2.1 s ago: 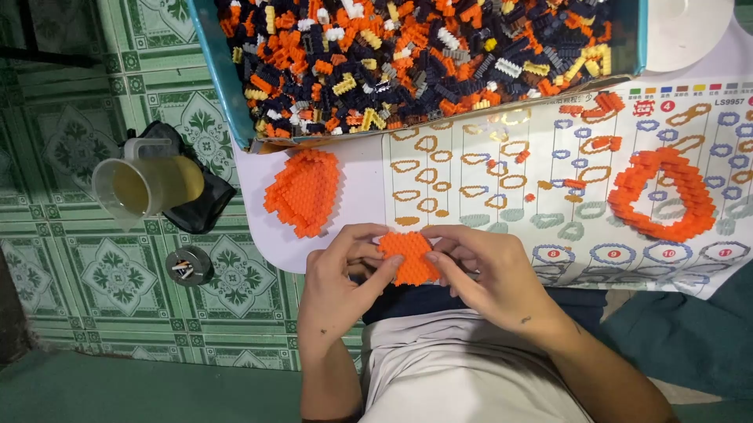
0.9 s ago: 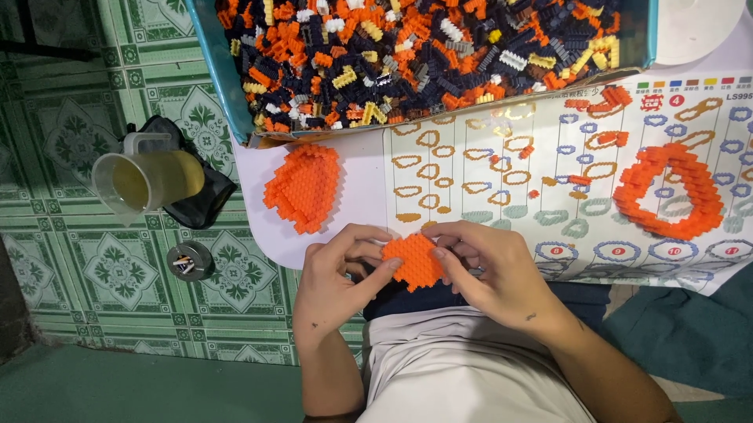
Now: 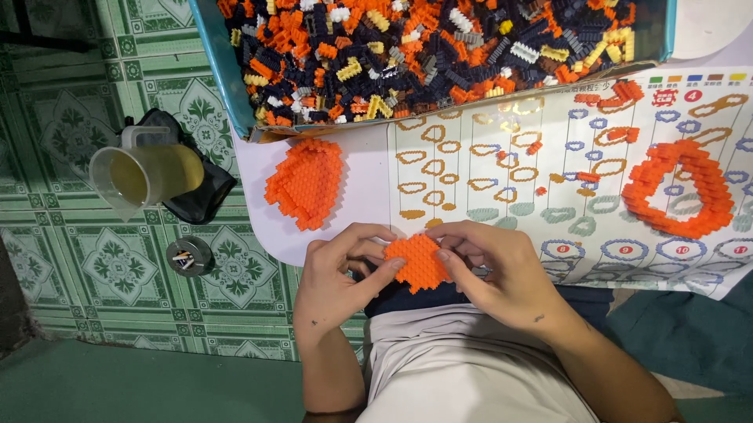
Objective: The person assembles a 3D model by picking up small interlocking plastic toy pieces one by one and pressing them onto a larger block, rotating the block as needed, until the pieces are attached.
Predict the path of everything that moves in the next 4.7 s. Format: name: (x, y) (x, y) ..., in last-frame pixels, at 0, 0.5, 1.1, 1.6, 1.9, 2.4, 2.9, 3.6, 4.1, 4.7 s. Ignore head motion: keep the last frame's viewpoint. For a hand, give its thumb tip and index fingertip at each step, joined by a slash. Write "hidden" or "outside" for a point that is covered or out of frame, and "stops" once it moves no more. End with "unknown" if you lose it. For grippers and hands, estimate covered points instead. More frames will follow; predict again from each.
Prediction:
flat orange brick plate: (418, 262) (419, 262) (419, 262) (417, 269) (423, 267) (427, 259) (424, 259) (421, 257) (427, 261) (432, 256)
left hand: (398, 266)/(393, 240) (398, 266)/(393, 240) (399, 266)/(394, 239) (410, 271)/(410, 248) (421, 272)/(419, 247) (433, 262)/(429, 248) (436, 264)/(429, 247) (436, 261)/(430, 254) (444, 263)/(437, 257) (445, 259)/(438, 252)
right hand: (446, 253)/(427, 235) (446, 252)/(427, 234) (447, 252)/(429, 235) (444, 261)/(431, 242) (448, 273)/(439, 257) (449, 253)/(440, 239) (446, 256)/(435, 239) (452, 259)/(440, 252) (454, 256)/(441, 249) (463, 256)/(451, 243)

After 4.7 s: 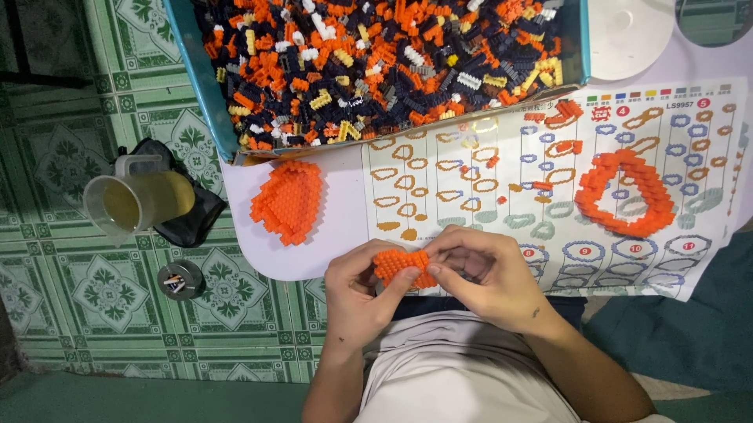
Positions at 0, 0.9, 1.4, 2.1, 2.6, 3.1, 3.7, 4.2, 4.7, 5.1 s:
flat orange brick plate: (404, 267) (405, 245) (404, 242) (403, 233) (426, 245) (425, 240) (419, 245) (426, 260) (415, 247) (447, 280)
left hand: (416, 269)/(409, 263) (416, 251)/(403, 234) (413, 248)/(404, 239) (423, 242)/(409, 228) (441, 249)/(433, 240) (442, 245)/(430, 239) (435, 250)/(425, 245) (447, 267)/(439, 262) (430, 258)/(423, 245) (462, 296)/(464, 289)
right hand: (432, 266)/(420, 255) (447, 257)/(435, 248) (486, 213)/(477, 191) (444, 244)/(432, 226) (462, 240)/(442, 218) (451, 232)/(439, 223) (442, 241)/(432, 231) (451, 250)/(440, 238) (449, 262)/(435, 244) (461, 248)/(457, 231)

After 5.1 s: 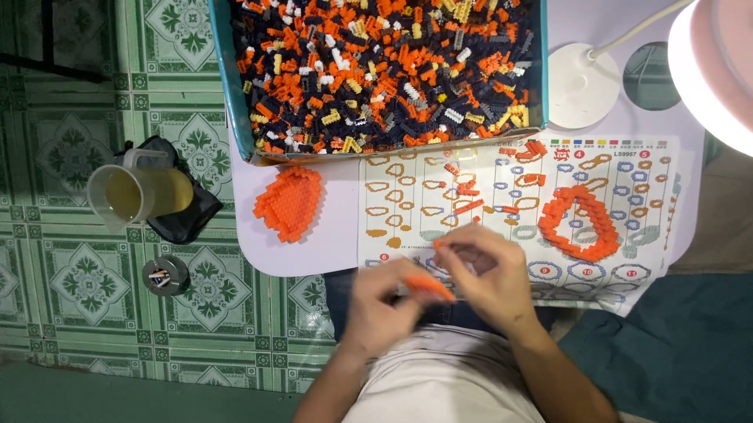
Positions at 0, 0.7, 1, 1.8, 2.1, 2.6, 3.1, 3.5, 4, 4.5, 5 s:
flat orange brick plate: (428, 286) (408, 259) (404, 261) (399, 259) (400, 258) (400, 256) (402, 256) (401, 257) (388, 249) (384, 252) (380, 252)
tiny orange brick: (438, 244) (432, 260) (440, 250) (414, 248) (416, 249) (416, 247) (418, 246) hidden hidden hidden hidden
small orange brick: (452, 169) (452, 169) (452, 169) (452, 169) (452, 169) (452, 169) (452, 169) (452, 169) (450, 164) (416, 245) (405, 248)
left hand: (440, 300)/(442, 292) (423, 261)/(416, 259) (415, 262)/(410, 259) (412, 260)/(408, 252) (414, 256)/(410, 252) (417, 256)/(410, 250) (416, 255)/(412, 249) (417, 257)/(414, 248) (396, 254)/(396, 248) (392, 249)/(394, 260) (389, 254)/(390, 245)
right hand: (441, 261)/(439, 246) (438, 265)/(430, 258) (448, 253)/(439, 240) (420, 254)/(412, 243) (417, 254)/(411, 245) (417, 252)/(410, 242) (419, 251)/(411, 242) (417, 253)/(412, 242) (450, 171)/(454, 164) (419, 254)/(416, 244) (412, 259)/(408, 246)

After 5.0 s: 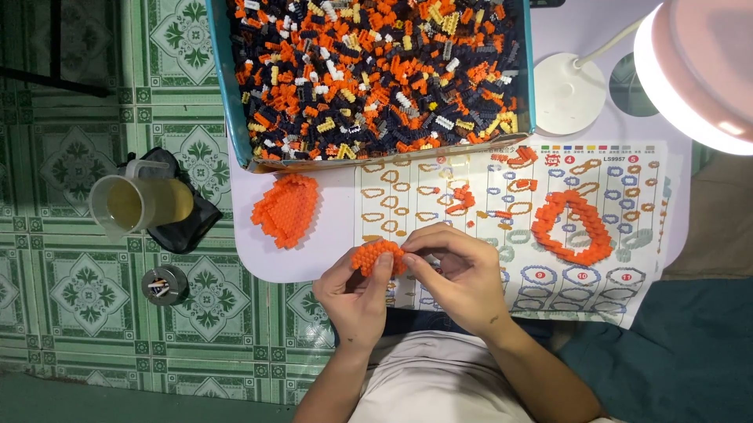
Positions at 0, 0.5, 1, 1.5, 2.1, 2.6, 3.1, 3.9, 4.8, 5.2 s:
flat orange brick plate: (378, 257) (378, 256) (378, 257) (379, 257) (384, 263) (378, 299) (369, 273) (317, 267) (321, 258) (323, 257)
left hand: (386, 260)/(388, 251) (390, 259)/(390, 248) (390, 259)/(390, 250) (395, 251)/(397, 258) (399, 261)/(394, 257) (395, 308)/(392, 294) (377, 275)/(375, 266) (325, 262)/(320, 263) (327, 266)/(324, 261) (328, 268)/(324, 259)
right hand: (409, 265)/(405, 251) (406, 264)/(403, 251) (406, 262)/(405, 251) (404, 258)/(403, 251) (410, 263)/(408, 253) (403, 307)/(402, 297) (453, 255)/(451, 240) (493, 219)/(491, 212) (487, 224)/(486, 211) (459, 223)/(454, 205)

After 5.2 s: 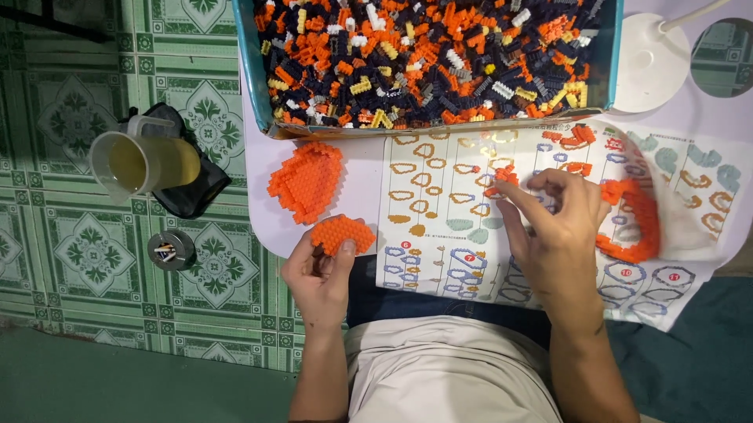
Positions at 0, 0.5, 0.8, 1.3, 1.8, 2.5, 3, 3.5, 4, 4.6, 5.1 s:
flat orange brick plate: (342, 234) (345, 234) (354, 232) (350, 230) (356, 235) (363, 225) (368, 228) (390, 248) (394, 252) (393, 261) (385, 281)
small orange brick: hidden hidden hidden (493, 169) (494, 200) hidden hidden (422, 249) (421, 247) (418, 249) hidden
left hand: (349, 246)/(344, 236) (352, 245)/(344, 226) (362, 246)/(350, 225) (356, 244)/(345, 223) (352, 247)/(349, 223) (360, 241)/(349, 200) (364, 247)/(353, 205) (401, 262)/(391, 229) (403, 265)/(395, 239) (402, 271)/(396, 248) (392, 298)/(392, 273)
right hand: (499, 203)/(497, 183) (498, 204)/(500, 200) (515, 191)/(520, 193) (496, 170)/(498, 167) (489, 200)/(488, 195) (459, 237)/(455, 230) (460, 240)/(450, 234) (428, 257)/(423, 247) (426, 255)/(425, 246) (426, 258)/(422, 249) (420, 297)/(414, 279)

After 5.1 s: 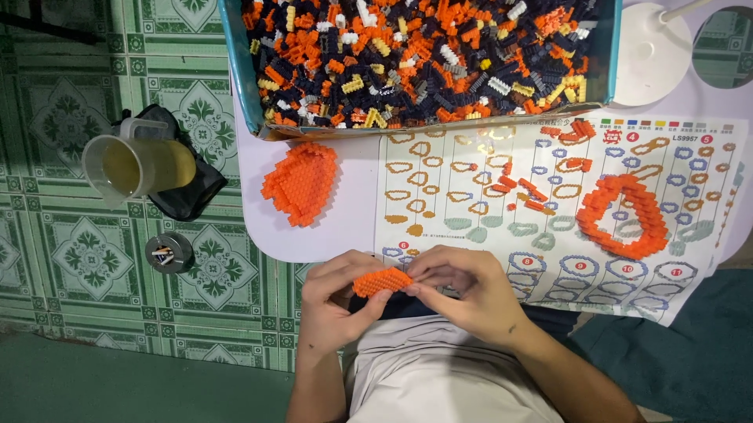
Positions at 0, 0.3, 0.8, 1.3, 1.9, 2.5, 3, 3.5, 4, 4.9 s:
flat orange brick plate: (382, 281) (381, 280) (383, 262) (384, 260) (384, 265) (378, 259) (386, 255) (386, 262) (395, 265) (395, 270)
left hand: (389, 298)/(389, 273) (385, 301)/(388, 273) (379, 277)/(373, 234) (373, 270)/(372, 225) (381, 285)/(379, 246) (386, 277)/(365, 238) (397, 267)/(375, 245) (406, 270)/(378, 251) (415, 270)/(404, 242) (412, 272)/(407, 247)
right hand: (418, 296)/(411, 278) (414, 299)/(405, 282) (417, 274)/(406, 250) (420, 274)/(410, 259) (416, 283)/(408, 264) (497, 219)/(495, 207) (498, 176)/(500, 169) (440, 256)/(436, 240) (437, 257)/(435, 242) (433, 259)/(427, 246)

